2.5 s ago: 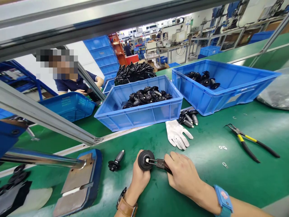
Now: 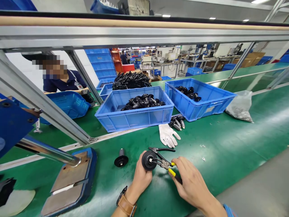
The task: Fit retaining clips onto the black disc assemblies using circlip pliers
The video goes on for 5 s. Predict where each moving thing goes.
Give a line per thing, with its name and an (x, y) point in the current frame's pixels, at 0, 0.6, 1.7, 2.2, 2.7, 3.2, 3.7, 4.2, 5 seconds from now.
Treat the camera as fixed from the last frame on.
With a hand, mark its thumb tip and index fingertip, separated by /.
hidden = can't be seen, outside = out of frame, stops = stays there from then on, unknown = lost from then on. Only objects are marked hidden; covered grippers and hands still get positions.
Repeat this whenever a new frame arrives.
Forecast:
black disc assembly: (149, 160) (150, 161) (150, 162) (150, 161) (149, 161) (136, 143) hidden hidden hidden
black disc assembly: (121, 159) (121, 159) (121, 159) (121, 159) (121, 159) (121, 159) (121, 159) (123, 160) (152, 155)
yellow-and-black circlip pliers: (171, 169) (171, 170) (171, 169) (170, 169) (169, 169) (212, 140) (215, 140) (216, 140) (218, 142)
left hand: (150, 163)/(153, 156) (149, 164)/(153, 158) (149, 164)/(153, 160) (148, 164)/(153, 158) (149, 163)/(153, 159) (143, 143)/(140, 144) (130, 95)/(131, 95) (113, 161)/(128, 154) (156, 158)/(156, 163)
right hand: (175, 172)/(171, 164) (177, 174)/(171, 165) (176, 173)/(171, 167) (176, 174)/(170, 163) (175, 172)/(172, 170) (209, 141)/(216, 140) (217, 142)/(218, 140) (217, 142)/(214, 140) (203, 156)/(202, 160)

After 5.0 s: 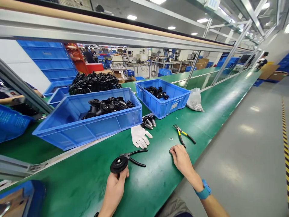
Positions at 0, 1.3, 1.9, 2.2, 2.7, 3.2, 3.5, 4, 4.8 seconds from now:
black disc assembly: (119, 165) (117, 167) (119, 167) (118, 167) (120, 167) (124, 172) (122, 173) (105, 168) (113, 166)
black-handled circlip pliers: (131, 156) (131, 156) (131, 156) (131, 156) (131, 156) (131, 156) (131, 156) (132, 157) (139, 162)
small metal retaining clip: hidden hidden hidden hidden (168, 141) (136, 168) (132, 168) (128, 168) (122, 169)
left hand: (126, 166)/(127, 171) (125, 168)/(126, 171) (127, 168)/(128, 173) (126, 168)/(127, 173) (127, 168)/(128, 174) (134, 172)/(135, 175) (133, 170)/(133, 174) (119, 162)/(121, 165) (122, 166)/(120, 173)
right hand: (171, 149)/(171, 153) (173, 151)/(171, 152) (174, 144)/(172, 145) (168, 137)/(171, 138) (166, 143)/(168, 145) (136, 167)/(140, 169) (131, 168)/(134, 170) (131, 165)/(131, 154) (138, 163)/(134, 157)

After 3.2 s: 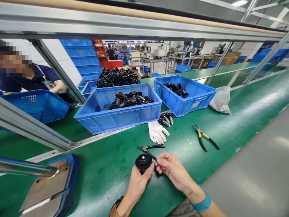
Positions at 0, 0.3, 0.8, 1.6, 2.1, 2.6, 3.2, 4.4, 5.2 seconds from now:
black disc assembly: (144, 162) (142, 162) (128, 155) (133, 154) (135, 156) (135, 155) (135, 155) (136, 159) (136, 160)
black-handled circlip pliers: (149, 149) (149, 149) (149, 150) (155, 156) (155, 157) (155, 157) (155, 158) (155, 159) (152, 162)
small metal retaining clip: (155, 161) (152, 160) (147, 159) (141, 159) hidden hidden hidden (142, 159) (138, 159)
left hand: (154, 164)/(153, 167) (153, 162)/(151, 166) (140, 152)/(140, 155) (142, 156)/(139, 162) (142, 159)/(140, 163) (144, 158)/(141, 164) (143, 157)/(141, 164) (141, 160)/(142, 157) (138, 161)/(141, 158)
right hand: (156, 160)/(159, 162) (152, 160)/(153, 162) (149, 157)/(149, 147) (155, 157)/(152, 150) (155, 158)/(152, 152) (155, 158)/(152, 152) (156, 159)/(152, 152) (157, 159)/(154, 156) (157, 164)/(155, 164)

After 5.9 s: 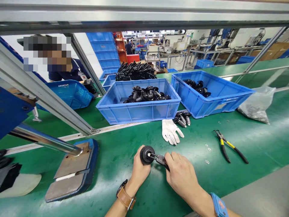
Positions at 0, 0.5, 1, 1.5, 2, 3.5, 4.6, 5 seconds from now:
black disc assembly: (147, 156) (147, 155) (148, 154) (152, 162) (151, 160) (154, 163) stops
black-handled circlip pliers: (163, 161) (162, 161) (163, 158) (166, 160) (166, 161) (169, 160) stops
small metal retaining clip: (149, 155) (149, 154) (150, 153) (153, 161) (152, 160) (155, 163) stops
left hand: (149, 158)/(151, 156) (149, 157)/(150, 155) (150, 156)/(153, 154) (157, 166)/(157, 167) (154, 162)/(155, 163) (157, 166)/(159, 166) stops
right hand: (170, 164)/(167, 165) (171, 165)/(167, 165) (171, 160)/(168, 162) (176, 155)/(172, 158) (176, 158)/(170, 158) (178, 157)/(174, 160) stops

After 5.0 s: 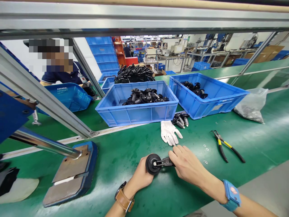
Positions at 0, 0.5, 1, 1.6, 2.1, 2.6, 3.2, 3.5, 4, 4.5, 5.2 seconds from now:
black disc assembly: (154, 165) (153, 163) (148, 161) (143, 160) (143, 159) (142, 160) (138, 154) (141, 157) (147, 161) (149, 161) (149, 161)
black-handled circlip pliers: (168, 162) (167, 162) (163, 167) (158, 167) (159, 167) (157, 168) (185, 162) stops
yellow-and-black circlip pliers: (223, 143) (223, 143) (223, 143) (223, 143) (223, 143) (223, 143) (223, 143) (223, 143) (220, 144) (225, 152) (170, 175)
small metal retaining clip: (155, 163) (154, 162) (149, 160) (144, 159) (145, 158) (144, 159) (138, 152) (142, 156) (147, 161) (149, 160) (151, 160)
left hand: (157, 167)/(159, 167) (156, 164)/(158, 164) (151, 163)/(152, 159) (148, 161)/(147, 157) (148, 162)/(148, 155) (147, 162)/(147, 156) (147, 152)/(141, 149) (151, 154)/(145, 151) (152, 160)/(146, 154) (157, 162)/(154, 157) (152, 163)/(153, 158)
right hand: (177, 159)/(174, 162) (178, 161)/(174, 163) (172, 172)/(168, 172) (166, 174)/(161, 174) (166, 174)/(162, 174) (167, 175)/(161, 175) (178, 167)/(180, 165) (204, 155)/(210, 147) (220, 147)/(222, 141) (223, 155)/(219, 145) (170, 178)/(168, 171)

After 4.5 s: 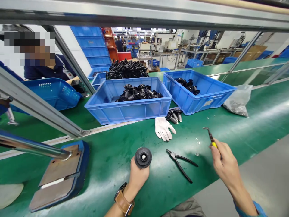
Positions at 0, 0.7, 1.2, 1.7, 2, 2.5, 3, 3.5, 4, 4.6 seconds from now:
yellow-and-black circlip pliers: (214, 145) (164, 169) (165, 168) (165, 169) (164, 170) (166, 168) (163, 168) (163, 169) (162, 169) (162, 167)
left hand: (151, 158)/(149, 153) (147, 159)/(148, 155) (147, 158)/(149, 157) (146, 159)/(148, 158) (144, 159)/(148, 159) (144, 158)/(146, 156) (144, 159)/(147, 158) (145, 160)/(147, 158) (145, 161)/(147, 158) (144, 159)/(146, 156)
right hand: (212, 148)/(209, 138) (164, 172)/(162, 165) (164, 171)/(163, 163) (167, 171)/(163, 162) (170, 173)/(165, 170) (168, 170)/(163, 163) (167, 171)/(162, 160) (167, 172)/(162, 160) (165, 172)/(162, 162) (165, 172)/(160, 163)

